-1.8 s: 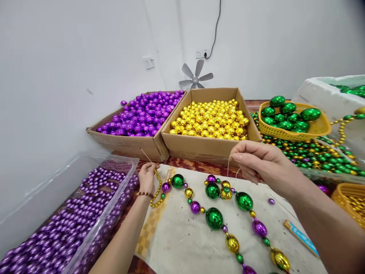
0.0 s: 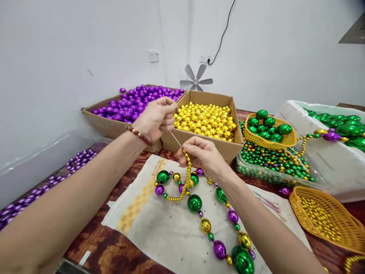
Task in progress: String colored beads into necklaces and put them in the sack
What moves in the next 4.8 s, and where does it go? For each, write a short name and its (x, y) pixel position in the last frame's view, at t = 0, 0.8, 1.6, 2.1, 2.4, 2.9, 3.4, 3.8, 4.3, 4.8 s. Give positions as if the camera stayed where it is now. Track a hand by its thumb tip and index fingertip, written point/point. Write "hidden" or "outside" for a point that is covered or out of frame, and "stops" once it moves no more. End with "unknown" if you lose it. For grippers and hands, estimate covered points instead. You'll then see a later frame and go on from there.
green, gold and purple bead necklace: (201, 209) (194, 208) (205, 212) (223, 213) (216, 217) (209, 207) (209, 202) (208, 204) stops
pink thread snips: (268, 202) (268, 202) (268, 202) (268, 202) (268, 202) (268, 202) (268, 202) (267, 196) (215, 179) (199, 179)
right hand: (185, 145)/(185, 150) (188, 171)/(188, 175) (194, 184)/(192, 188) (270, 185)/(268, 189) (212, 191)/(213, 197) (195, 178)/(195, 179) (230, 177)/(228, 177) (270, 198)/(266, 197) (219, 180)/(214, 177) (199, 182)/(198, 182)

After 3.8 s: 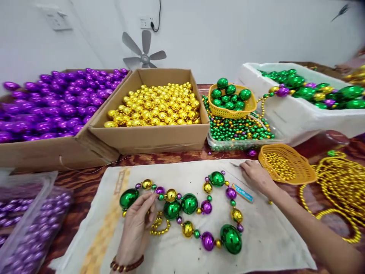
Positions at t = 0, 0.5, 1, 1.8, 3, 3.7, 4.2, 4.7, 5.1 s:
green, gold and purple bead necklace: (185, 209) (183, 208) (183, 208) (182, 208) (178, 213) (180, 217) (181, 213) (179, 218) (173, 225)
pink thread snips: (241, 167) (189, 174) (172, 180) (231, 171) (239, 175) stops
left hand: (156, 197)/(156, 195) (153, 197)/(154, 196) (153, 196)/(153, 195) (154, 190)/(157, 192) (151, 192)/(155, 189) (148, 194)/(147, 196) (152, 193)/(153, 191) (131, 188)/(131, 188) (134, 185)/(135, 186)
right hand: (244, 169)/(240, 168) (193, 174)/(188, 171) (173, 183)/(173, 182) (225, 169)/(224, 167) (155, 195)/(150, 199) (158, 203)/(159, 208) (157, 196)/(152, 200) (170, 189)/(171, 197) (158, 184)/(154, 195)

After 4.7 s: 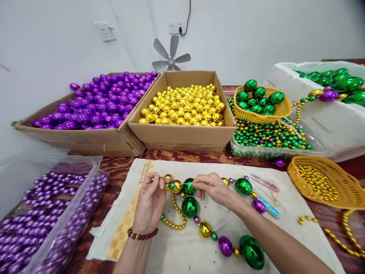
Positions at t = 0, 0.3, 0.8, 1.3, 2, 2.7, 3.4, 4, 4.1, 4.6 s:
right hand: (194, 184)/(194, 192) (190, 177)/(186, 187) unknown

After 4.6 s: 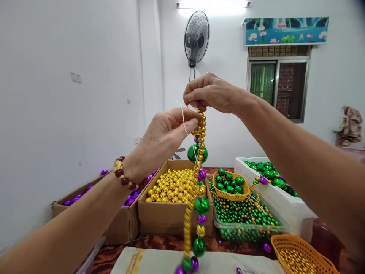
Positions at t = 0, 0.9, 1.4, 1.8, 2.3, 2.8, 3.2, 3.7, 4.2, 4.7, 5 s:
green, gold and purple bead necklace: (197, 186) (185, 271) outside outside outside outside outside outside outside outside outside
left hand: (199, 121)/(202, 121) (183, 217)/(183, 215) (169, 228)/(167, 234) (177, 238)/(176, 242) (177, 250)/(176, 255) (183, 264)/(182, 264) (177, 261)/(177, 267) (179, 263)/(179, 268) (180, 264)/(181, 265) (176, 252)/(175, 252) (179, 252)/(179, 255)
right hand: (186, 101)/(192, 105) (175, 207)/(176, 215) (182, 222)/(178, 230) (181, 266)/(173, 269) outside (177, 261)/(176, 266) (185, 237)/(184, 240) (185, 249)/(184, 257) (180, 253)/(180, 259) (186, 250)/(184, 256) (178, 239)/(176, 244)

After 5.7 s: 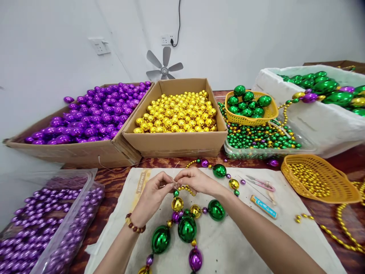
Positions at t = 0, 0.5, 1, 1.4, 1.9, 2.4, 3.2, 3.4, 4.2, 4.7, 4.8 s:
left hand: (176, 183)/(174, 185) (174, 181)/(174, 181) (165, 180)/(164, 181) (171, 178)/(168, 179) (172, 176)/(170, 179) (179, 185)/(178, 185) (173, 188)/(168, 190) (171, 188)/(167, 191) (169, 185)/(168, 186) (166, 185)/(164, 185) (165, 185)/(162, 186)
right hand: (179, 182)/(175, 184) (173, 181)/(171, 185) (202, 180)/(201, 183) (193, 178)/(192, 180) (202, 193)/(203, 195) (183, 167)/(180, 169) (180, 193)/(180, 197) (176, 184)/(171, 186) (178, 178)/(175, 180) (193, 178)/(193, 181) (199, 178)/(200, 181)

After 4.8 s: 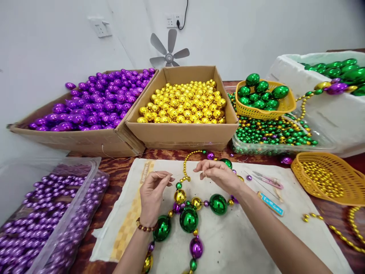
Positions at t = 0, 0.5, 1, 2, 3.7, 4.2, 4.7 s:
pink thread snips: (269, 180) (269, 180) (269, 180) (197, 181) hidden (280, 189) (286, 189)
left hand: (169, 178)/(166, 179) (176, 176)/(173, 178) (174, 170)/(171, 170) (172, 170)/(169, 172) outside unknown
right hand: (205, 173)/(206, 175) (193, 173)/(195, 176) (214, 164)/(211, 164) (205, 184)/(198, 179) unknown

